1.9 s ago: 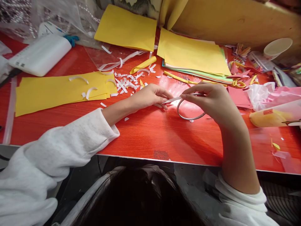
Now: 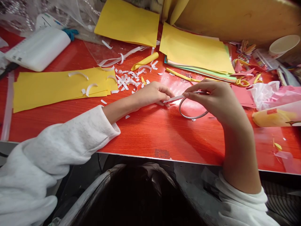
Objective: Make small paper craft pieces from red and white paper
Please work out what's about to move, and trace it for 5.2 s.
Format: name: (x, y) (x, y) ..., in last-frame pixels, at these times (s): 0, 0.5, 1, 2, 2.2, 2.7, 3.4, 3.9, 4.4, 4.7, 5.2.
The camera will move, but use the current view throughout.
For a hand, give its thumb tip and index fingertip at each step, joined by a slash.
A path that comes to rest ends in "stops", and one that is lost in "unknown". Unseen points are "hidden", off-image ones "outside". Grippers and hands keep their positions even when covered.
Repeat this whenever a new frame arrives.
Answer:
thin white tape roll: (194, 107) (194, 107) (194, 106) (193, 100) (193, 101) (207, 88) (204, 92) (196, 102) (190, 126) (187, 126) (189, 124)
small red paper piece: (166, 104) (166, 104) (167, 103) (169, 100) (168, 100) (172, 107) (174, 95) (171, 87) (176, 81) (179, 82) (179, 83)
left hand: (169, 101)/(177, 100) (172, 102)/(177, 100) (173, 100)/(176, 95) (169, 101)/(177, 93) (168, 100)/(175, 94) (168, 104)/(172, 104) (176, 90)/(174, 87) (174, 85)/(172, 85) (175, 77)/(177, 75) (176, 79)/(180, 77) (175, 83)/(179, 80)
right hand: (185, 94)/(183, 95) (185, 94)/(183, 96) (186, 94)/(182, 96) (187, 92)/(186, 96) (187, 92)/(185, 95) (209, 77)/(211, 79) (210, 75)/(212, 80) (198, 94)/(202, 99) (183, 104)/(170, 100) (170, 112)/(164, 111) (173, 107)/(173, 111)

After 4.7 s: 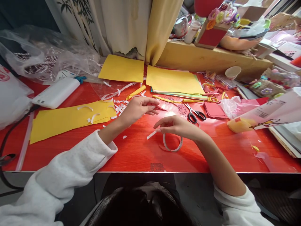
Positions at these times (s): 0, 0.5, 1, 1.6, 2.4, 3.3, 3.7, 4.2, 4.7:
thin white tape roll: (172, 139) (171, 138) (165, 128) stops
left hand: (158, 107)/(161, 105) (158, 109)/(161, 107) (162, 110)/(163, 109) (158, 107)/(164, 111) (159, 109)/(165, 114) (160, 113)/(165, 113) (158, 110)/(163, 108) (163, 114)/(164, 109) (161, 111)/(161, 108)
right hand: (157, 130)/(154, 129) (157, 127)/(159, 129) (160, 114)/(159, 115) (162, 112)/(163, 116) (162, 113)/(163, 116) (162, 113)/(163, 116) (161, 113)/(163, 116) (160, 113)/(162, 116) (163, 111)/(162, 114)

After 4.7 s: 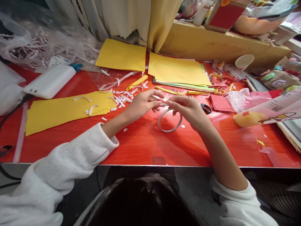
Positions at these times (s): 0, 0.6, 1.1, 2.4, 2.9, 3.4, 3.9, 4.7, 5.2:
thin white tape roll: (170, 121) (174, 121) (181, 121) (182, 106) (182, 106) (182, 106) (181, 106) (177, 106) (174, 103)
left hand: (165, 102)/(165, 99) (160, 102)/(161, 99) (157, 103)/(160, 101) (157, 101)/(162, 97) (159, 101)/(163, 99) (159, 101)/(164, 99) (159, 104)/(162, 102) (164, 110)/(162, 109) (161, 105)/(159, 107)
right hand: (167, 102)/(165, 106) (168, 105)/(163, 101) (173, 110)/(172, 90) (176, 99)/(173, 101) (176, 99)/(174, 100) (176, 98)/(173, 100) (175, 99)/(172, 101) (172, 102)/(169, 105) (174, 103)/(167, 97)

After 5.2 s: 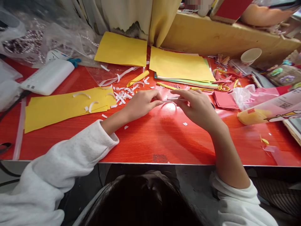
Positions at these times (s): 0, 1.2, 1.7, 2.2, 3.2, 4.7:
thin white tape roll: (177, 99) (178, 77) (153, 67) (148, 68) (152, 73) (161, 82)
small red paper piece: (165, 99) (159, 115) (153, 101) (158, 101) (158, 105) (154, 112)
black-handled scissors: hidden (213, 106) (200, 105) (196, 104) (185, 101) (183, 110)
left hand: (163, 102)/(161, 104) (172, 100)/(176, 84) (160, 85)/(162, 83) (160, 93)/(163, 80) (164, 97)/(167, 84) (165, 94)/(167, 96)
right hand: (176, 99)/(169, 93) (178, 98)/(171, 85) (199, 101)/(199, 92) unknown

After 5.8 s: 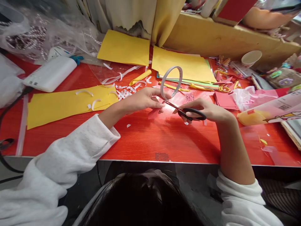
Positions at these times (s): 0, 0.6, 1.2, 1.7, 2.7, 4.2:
thin white tape roll: (172, 83) (168, 85) (171, 87) (174, 87) (165, 106) (165, 106)
small red paper piece: (155, 112) (156, 114) (155, 114) (156, 114) (153, 106) (154, 128)
black-handled scissors: (184, 111) (184, 112) (183, 112) (182, 112) (190, 111) (185, 92)
left hand: (165, 107)/(172, 99) (166, 108)/(171, 101) (164, 108)/(171, 102) (165, 108)/(171, 102) (162, 101)/(165, 92) (167, 83)/(160, 95)
right hand: (183, 115)/(175, 115) (182, 115)/(174, 115) (182, 116)/(175, 117) (181, 115)/(177, 118) (218, 117)/(179, 118) (177, 95)/(178, 91)

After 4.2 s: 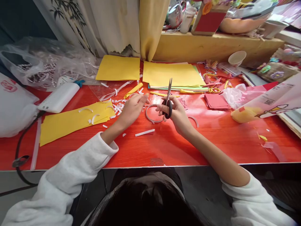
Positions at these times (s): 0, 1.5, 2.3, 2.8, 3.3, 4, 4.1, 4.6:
small red paper piece: (145, 135) (155, 112) (155, 111) (157, 107) (150, 108) (146, 106) (147, 107) (147, 109)
black-handled scissors: (168, 100) (168, 101) (165, 102) (169, 100) (159, 106) (155, 112) stops
left hand: (150, 96)/(148, 106) (156, 114)/(150, 118) (153, 109)/(154, 108) (150, 109)/(156, 97) (153, 107)/(149, 111) (147, 98)/(146, 104) (146, 99)/(146, 104) (148, 101)/(145, 108)
right hand: (160, 105)/(163, 100) (158, 112)/(163, 101) (158, 104)/(160, 102) (157, 109)/(164, 100) (151, 117)/(155, 106) (150, 118)/(154, 122) (150, 119)/(154, 123) (149, 119)/(156, 124)

